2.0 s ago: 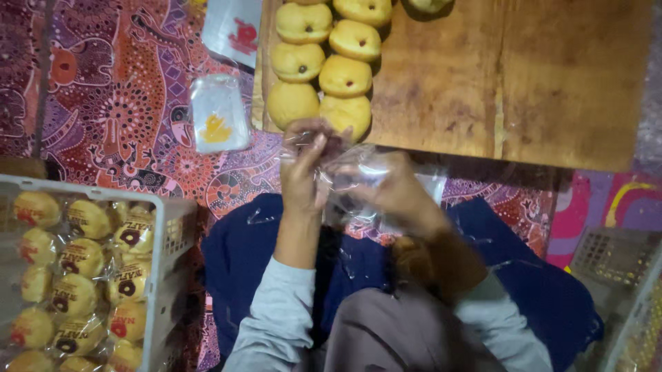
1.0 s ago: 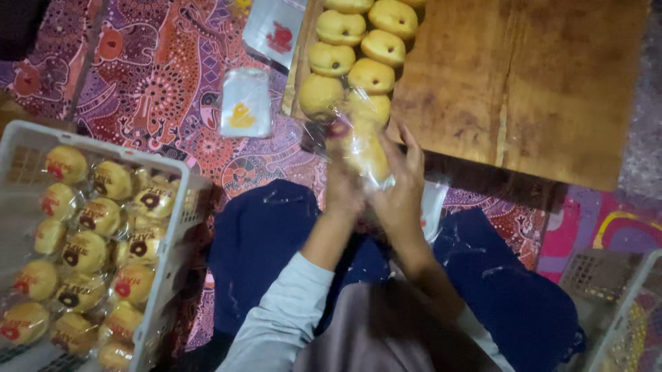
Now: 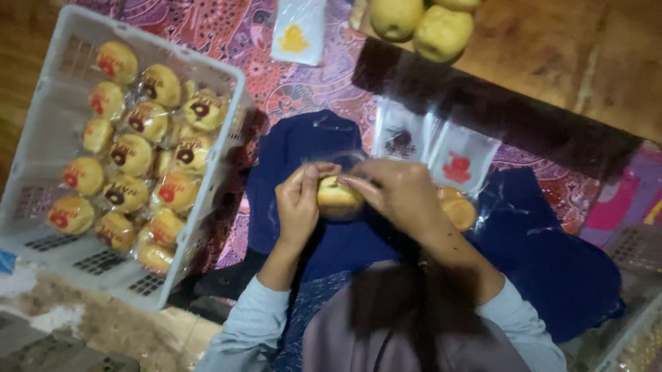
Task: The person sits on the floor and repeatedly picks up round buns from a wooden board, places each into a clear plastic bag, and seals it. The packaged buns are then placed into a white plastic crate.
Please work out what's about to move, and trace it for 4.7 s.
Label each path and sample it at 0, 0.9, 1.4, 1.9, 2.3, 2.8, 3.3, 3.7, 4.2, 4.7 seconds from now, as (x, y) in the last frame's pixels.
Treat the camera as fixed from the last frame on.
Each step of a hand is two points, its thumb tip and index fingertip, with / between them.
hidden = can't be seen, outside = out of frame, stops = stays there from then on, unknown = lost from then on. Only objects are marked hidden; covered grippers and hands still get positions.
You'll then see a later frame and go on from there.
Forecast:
round golden bun: (337, 196) (340, 168) (333, 195) (332, 184) (348, 176) (468, 214) (610, 270) outside hidden hidden
wrapped golden bun: (454, 211) (454, 211) (454, 211) (454, 211) (454, 211) (463, 212) (470, 214) (476, 215) (558, 253) hidden
clear bag with dark logo: (337, 186) (342, 160) (335, 193) (333, 185) (343, 176) (463, 214) (595, 268) outside hidden hidden
left hand: (318, 169)/(331, 168) (328, 191)/(323, 175) (309, 171)/(318, 171) (309, 196)/(310, 209) (331, 192)/(329, 201) (445, 202)/(434, 207) (476, 186)/(465, 191) (482, 217)/(463, 199) (549, 226)/(530, 229) (447, 149)/(451, 136)
right hand: (348, 186)/(355, 175) (362, 201)/(363, 169) (356, 168)/(346, 167) (355, 184)/(364, 196) (398, 167)/(418, 147) (479, 211)/(490, 203) (621, 285)/(613, 257) outside (606, 271)/(623, 243) outside

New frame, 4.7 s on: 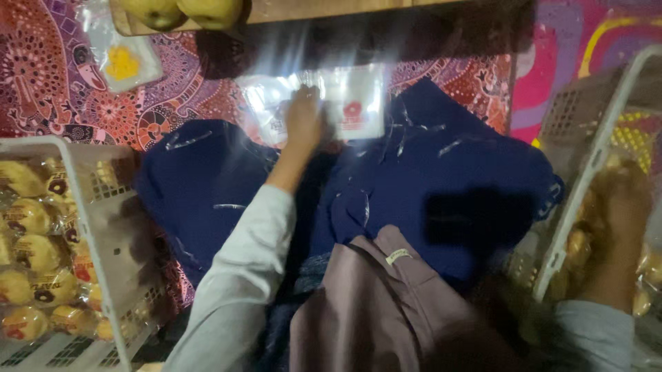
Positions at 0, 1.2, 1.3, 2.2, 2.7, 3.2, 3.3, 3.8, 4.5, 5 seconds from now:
round golden bun: (211, 9) (211, 9) (211, 9) outside (227, 111) (223, 149) (217, 178) (213, 242) (226, 229) (172, 204)
clear bag with red logo: hidden (258, 116) (246, 123) (146, 117) (180, 120) (198, 161) (193, 189) (192, 249) (215, 231) (165, 207)
left hand: (321, 108)/(317, 93) (247, 98)/(235, 83) (254, 110)/(242, 97) (123, 120)/(133, 98) (166, 124)/(194, 79) (252, 189)/(227, 168) (208, 200)/(206, 190) (182, 224)/(192, 216) (163, 229)/(173, 207) (156, 237)/(169, 240)
right hand: (621, 160)/(643, 143) (276, 120)/(263, 98) (265, 122)/(249, 100) (202, 22)/outside (221, 147)/(199, 96) (241, 169)/(219, 125) (236, 184)/(221, 158) (182, 244)/(168, 235) (246, 211)/(235, 192) (206, 191)/(218, 194)

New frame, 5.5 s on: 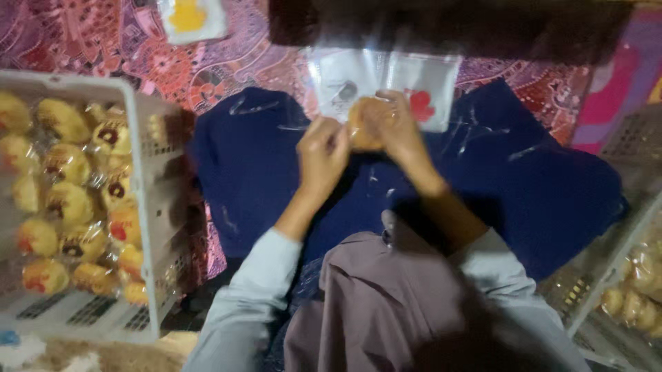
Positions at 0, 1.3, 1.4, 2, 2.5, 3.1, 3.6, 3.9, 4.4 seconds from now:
round golden bun: (369, 123) (413, 158) stops
round golden bun: outside outside outside outside (266, 73) (244, 122) (249, 215) (267, 215) (272, 210)
clear bag with red logo: (369, 123) (417, 158) stops
clear bag with red logo: hidden (395, 71) (384, 81) (258, 40) (267, 66) (259, 118) (262, 196) (275, 199) (277, 200)
left hand: (340, 127)/(335, 130) (369, 51)/(365, 30) (380, 64)/(380, 48) (241, 42)/(213, 5) (194, 57)/(213, 15) (286, 141)/(278, 121) (234, 174)/(254, 170) (244, 172)/(259, 169) (247, 183)/(254, 175)
right hand: (378, 107)/(382, 103) (416, 66)/(422, 39) (399, 73)/(398, 42) outside (291, 104)/(311, 42) (310, 121)/(296, 108) (269, 187)/(267, 180) (275, 134)/(268, 119) (276, 140)/(277, 122)

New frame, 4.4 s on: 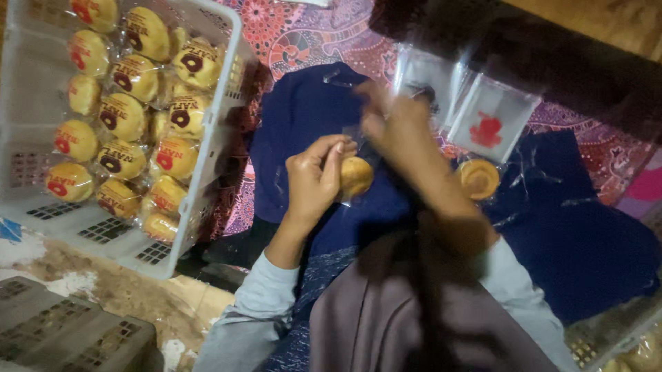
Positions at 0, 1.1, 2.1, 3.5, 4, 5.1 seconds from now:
round golden bun: (353, 177) (342, 149) (483, 181) stops
round golden bun: hidden hidden hidden outside (457, 21) (349, 179)
clear bag with red logo: (353, 170) (341, 150) (488, 183) stops
clear bag with red logo: hidden hidden (514, 117) (384, 20) (456, 27) (349, 175)
left hand: (334, 144)/(340, 139) (317, 149)/(320, 164) (506, 114)/(508, 104) (335, 3)/outside (471, 83)/(423, 41) (339, 148)/(341, 140)
right hand: (371, 114)/(379, 98) (374, 136)/(383, 149) (526, 105)/(539, 99) (489, 1)/outside (434, 64)/(483, 2) (350, 147)/(342, 123)

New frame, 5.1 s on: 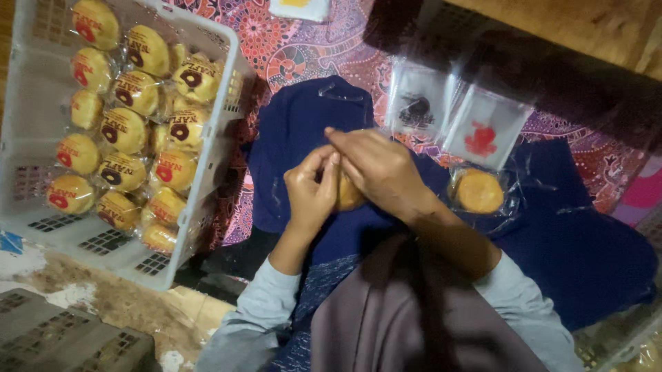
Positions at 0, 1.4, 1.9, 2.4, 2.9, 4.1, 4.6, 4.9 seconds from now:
round golden bun: (346, 188) (358, 159) (482, 182) (522, 189) outside hidden hidden hidden
clear bag with red logo: (346, 184) (358, 159) (482, 182) (522, 189) outside hidden hidden hidden
clear bag with red logo: hidden hidden hidden hidden hidden (488, 116) (533, 99) (543, 93)
left hand: (335, 156)/(337, 149) (331, 173)/(332, 182) (461, 171)/(445, 170) (487, 172)/(487, 176) (482, 183)/(469, 166) (484, 99)/(488, 93) (540, 93)/(531, 36) (519, 63)/(529, 47)
right hand: (346, 156)/(338, 132) (390, 153)/(393, 159) (497, 174)/(506, 171) (535, 195)/(531, 177) outside outside (550, 100)/(552, 91) (581, 92)/(595, 65)

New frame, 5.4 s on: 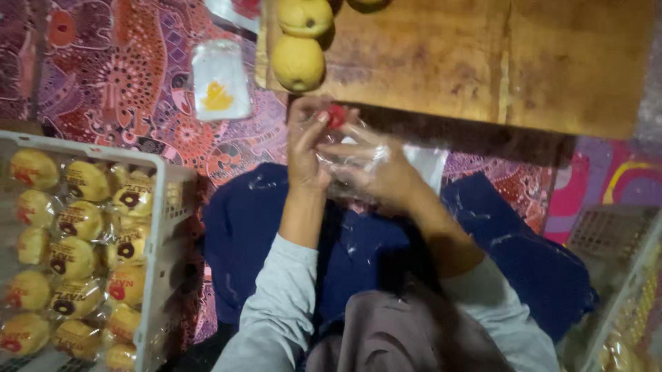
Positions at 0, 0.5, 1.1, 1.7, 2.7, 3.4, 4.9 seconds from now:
round golden bun: (367, 3) outside (340, 139) (307, 242) (271, 296) (279, 274) (417, 222)
clear bag with red logo: (346, 145) (278, 122) (346, 129) (319, 219) (299, 264) (303, 243) (411, 226)
left hand: (325, 114)/(318, 101) (238, 115)/(255, 100) (328, 124)/(352, 103) (303, 228)/(310, 219) (273, 244)/(281, 236) (288, 257)/(291, 247) (412, 154)/(415, 134)
right hand: (346, 165)/(341, 141) (369, 22)/outside (343, 160)/(365, 105) (336, 214)/(329, 204) (331, 187)/(330, 170) (328, 266)/(323, 220) (433, 191)/(433, 191)

